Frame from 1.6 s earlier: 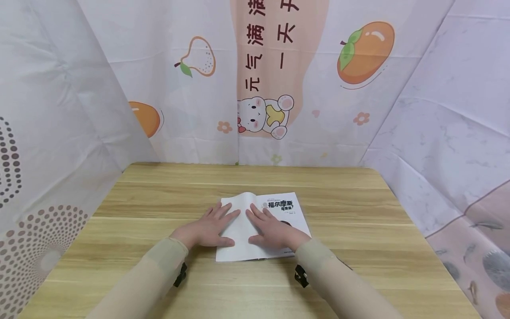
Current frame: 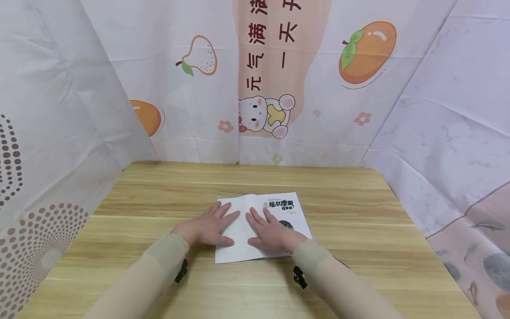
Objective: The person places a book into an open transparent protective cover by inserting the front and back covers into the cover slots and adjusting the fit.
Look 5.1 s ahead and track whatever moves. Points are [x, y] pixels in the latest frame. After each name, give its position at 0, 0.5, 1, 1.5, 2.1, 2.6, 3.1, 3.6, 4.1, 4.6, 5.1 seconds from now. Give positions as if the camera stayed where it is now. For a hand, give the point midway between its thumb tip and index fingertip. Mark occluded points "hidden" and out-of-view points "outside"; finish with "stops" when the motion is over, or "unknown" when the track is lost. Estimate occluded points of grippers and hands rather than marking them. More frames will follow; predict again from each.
left hand: [241, 228] [241, 228] [255, 235] [262, 237] [262, 236] [262, 237] [262, 237] [261, 236] [264, 237] [276, 227] [276, 215]
right hand: [251, 229] [257, 230] [268, 224] [290, 219] [298, 214] [304, 207] [299, 205] [306, 194] [300, 192] [289, 201] [284, 208]

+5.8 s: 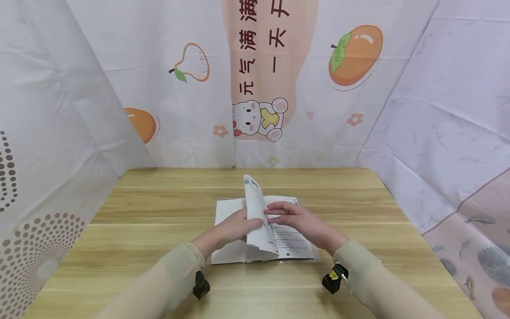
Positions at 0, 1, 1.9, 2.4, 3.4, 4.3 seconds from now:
left hand: [269, 221] [256, 216] [241, 212] [236, 213] [224, 215] [225, 213]
right hand: [277, 214] [290, 222] [290, 223] [293, 222] [292, 221] [291, 226]

